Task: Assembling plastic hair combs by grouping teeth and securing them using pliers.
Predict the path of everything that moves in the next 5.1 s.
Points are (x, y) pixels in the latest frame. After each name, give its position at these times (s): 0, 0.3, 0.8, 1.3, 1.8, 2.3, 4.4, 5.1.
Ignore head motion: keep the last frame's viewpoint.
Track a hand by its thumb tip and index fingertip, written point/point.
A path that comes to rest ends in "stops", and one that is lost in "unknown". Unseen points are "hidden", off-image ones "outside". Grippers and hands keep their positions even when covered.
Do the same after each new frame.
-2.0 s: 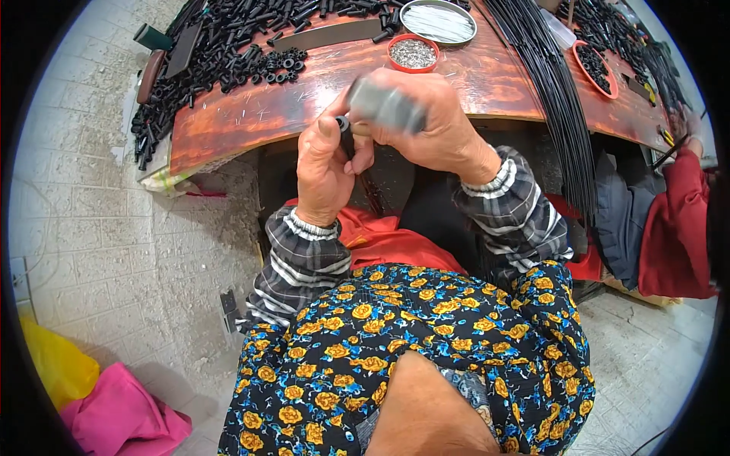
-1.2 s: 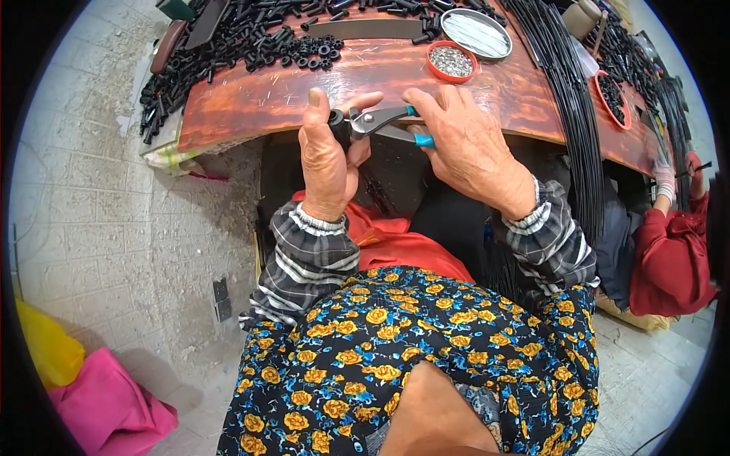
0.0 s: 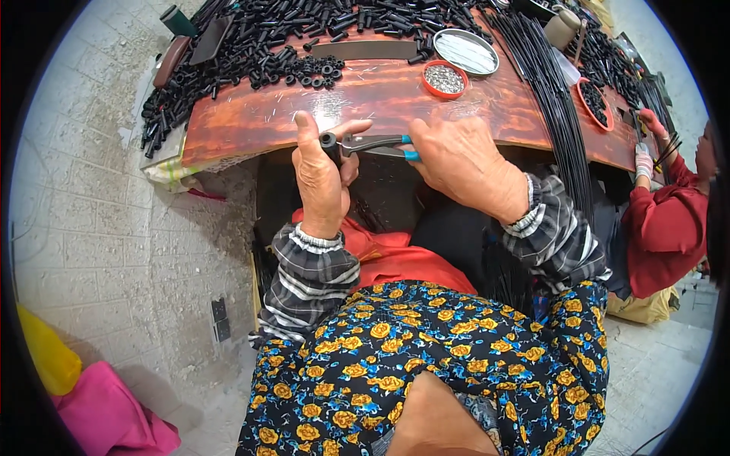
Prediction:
blue-handled pliers: (384, 146) (380, 137) (388, 97) (397, 95) (397, 95) (397, 95) (397, 95) (409, 97)
black rib assembly with round cap: (347, 177) (349, 167) (148, 195) (197, 229) (259, 262) hidden hidden hidden
bundle of thin black ribs: hidden hidden hidden hidden hidden hidden (575, 35) (574, 49)
left hand: (296, 116)/(368, 131) (298, 107)/(366, 125) (84, 201)/(130, 114) (172, 180)/(189, 180) (244, 232)/(255, 237) (267, 254)/(274, 259) (280, 201)/(281, 191) (432, 142)/(426, 128)
right hand: (417, 156)/(426, 143) (416, 145)/(424, 141) (402, 113)/(412, 93) (601, 59)/(587, 59) (551, 102)/(542, 102) (551, 103)/(563, 100) (586, 41)/(584, 50) (575, 45)/(561, 46)

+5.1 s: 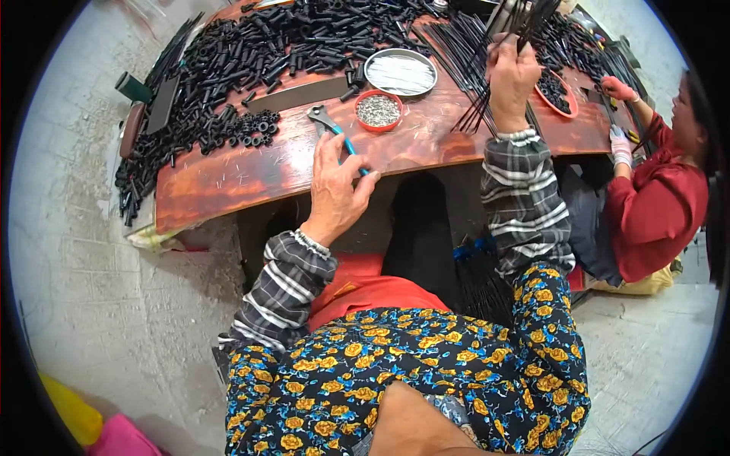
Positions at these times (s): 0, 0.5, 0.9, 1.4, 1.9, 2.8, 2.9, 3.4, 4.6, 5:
blue-handled pliers: (340, 139) (314, 135) stops
bundle of thin black ribs: (509, 40) (416, 54) (213, 150) (194, 167) (207, 159) (244, 155) (248, 154) (256, 146) (205, 199) (196, 204)
few thin black ribs: hidden hidden hidden hidden hidden hidden hidden hidden (486, 66) (492, 122)
left hand: (374, 177)/(365, 164) (332, 234)/(332, 233) (240, 192)/(253, 151) (198, 174)/(218, 115) (214, 160)/(234, 105) (241, 132)/(267, 84) (243, 131)/(269, 83) (249, 126)/(277, 79) (192, 172)/(203, 119) (183, 174)/(200, 114)
right hand: (509, 34)/(494, 39) (425, 96)/(414, 105) (312, 202)/(294, 169) (281, 215)/(285, 228) (278, 183)/(285, 182) (300, 155)/(299, 153) (298, 168)/(299, 164) (296, 170)/(303, 170) outside (480, 101)/(485, 97)

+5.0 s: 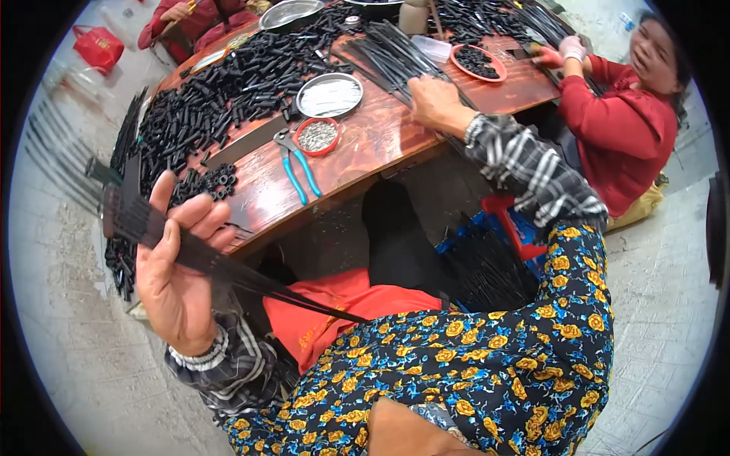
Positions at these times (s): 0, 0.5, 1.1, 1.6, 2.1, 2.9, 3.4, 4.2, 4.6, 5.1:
bundle of thin black ribs: (182, 247) (202, 223) (197, 236) (204, 145) (229, 190) (245, 202) (235, 199) (248, 184) (247, 190) (252, 198)
thin silver wire: hidden hidden hidden hidden hidden hidden hidden hidden (297, 111) (236, 133)
left hand: (167, 223)/(170, 176) (180, 199)/(183, 155) (160, 204)/(168, 153) (177, 95)/(201, 70) (263, 211)/(269, 191) (210, 156)/(223, 128) (216, 157)/(231, 141) (224, 142)/(241, 129) stops
right hand: (410, 100)/(415, 94) (245, 265)/(250, 276) (263, 286)/(254, 292) (240, 197)/(248, 195) (293, 251)/(297, 246) (310, 252)/(312, 248) (337, 241)/(343, 231) (336, 90)/(338, 89) (306, 101)/(299, 98) (284, 126)/(235, 126)

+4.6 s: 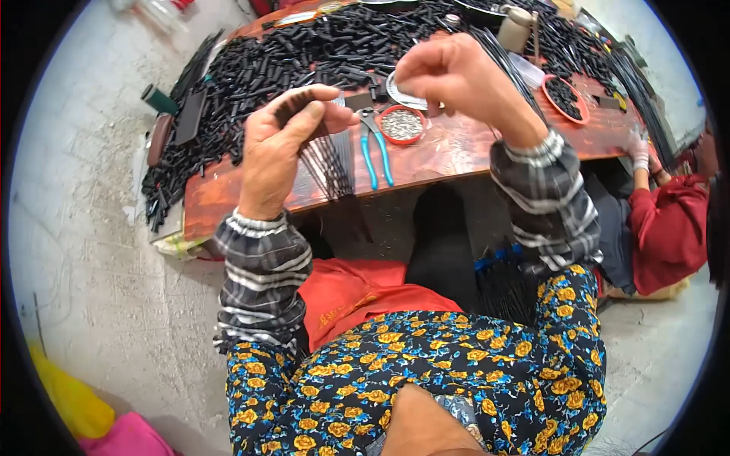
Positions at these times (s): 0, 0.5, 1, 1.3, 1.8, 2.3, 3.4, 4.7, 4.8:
bundle of thin black ribs: (324, 160) (326, 169) (326, 172) (331, 171) (329, 170) (330, 168) (333, 168) (337, 235) (338, 232)
thin silver wire: (394, 93) (329, 97) (329, 94) (332, 92) (326, 93) (318, 93) (293, 108) (319, 308) (321, 303)
left hand: (315, 101)/(335, 94) (318, 102)/(335, 98) (323, 105)/(343, 102) (335, 109)/(352, 102) (336, 109)/(346, 100) (336, 106)/(346, 100) (339, 108)/(352, 110) (355, 149)/(349, 118) (355, 150)/(348, 119)
right hand: (406, 86)/(398, 81) (382, 106)/(330, 89) (378, 80)/(333, 82) (367, 77)/(340, 87) (355, 83)/(333, 82) (347, 82)/(324, 80) (335, 82)/(312, 49) (356, 241)/(341, 219) (366, 229)/(349, 206)

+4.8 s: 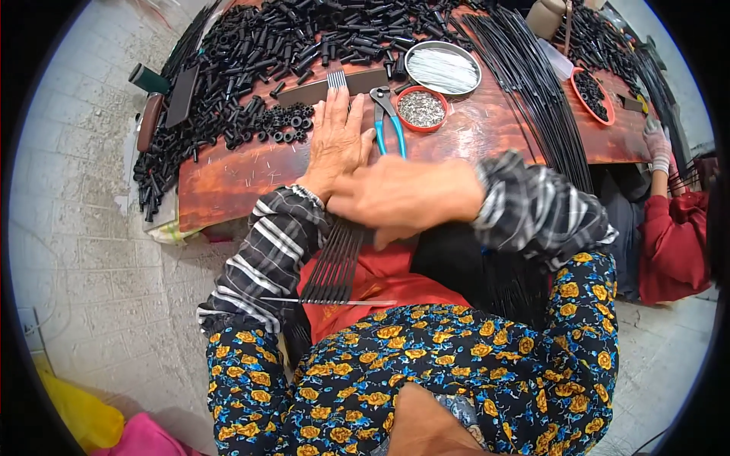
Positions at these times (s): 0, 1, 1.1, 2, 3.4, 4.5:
bundle of thin black ribs: (347, 226) (358, 192) stops
thin silver wire: (327, 302) (299, 220) (304, 262) (279, 248) (272, 272) (279, 281)
right hand: (377, 226)/(360, 200) (450, 65)/(451, 63) (452, 63)/(453, 61) (366, 73)/(353, 70) (372, 63)/(353, 63) (367, 68)/(349, 68)

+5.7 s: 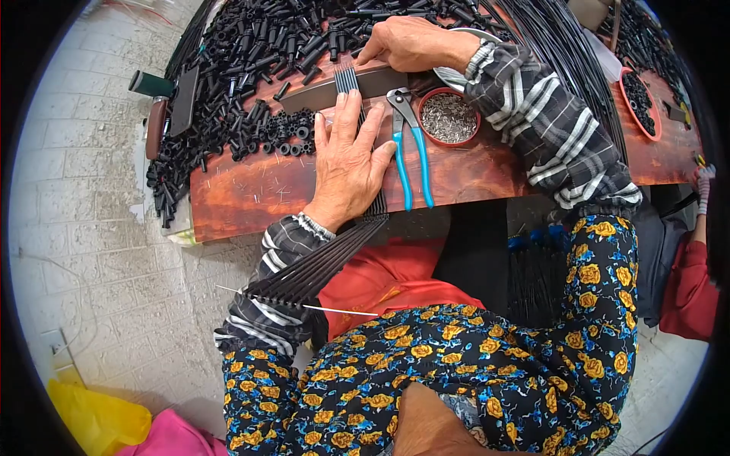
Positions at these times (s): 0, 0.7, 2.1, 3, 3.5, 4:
thin silver wire: (297, 304) (302, 300) (299, 223) (306, 270) (298, 268) (289, 294)
thin silver wire: hidden hidden hidden hidden (401, 55) (360, 63)
right hand: (369, 64)/(358, 62) (373, 61)/(356, 63) (386, 45)/(380, 33) (478, 53)/(481, 47) (420, 55)/(411, 53) (382, 62)/(364, 58)

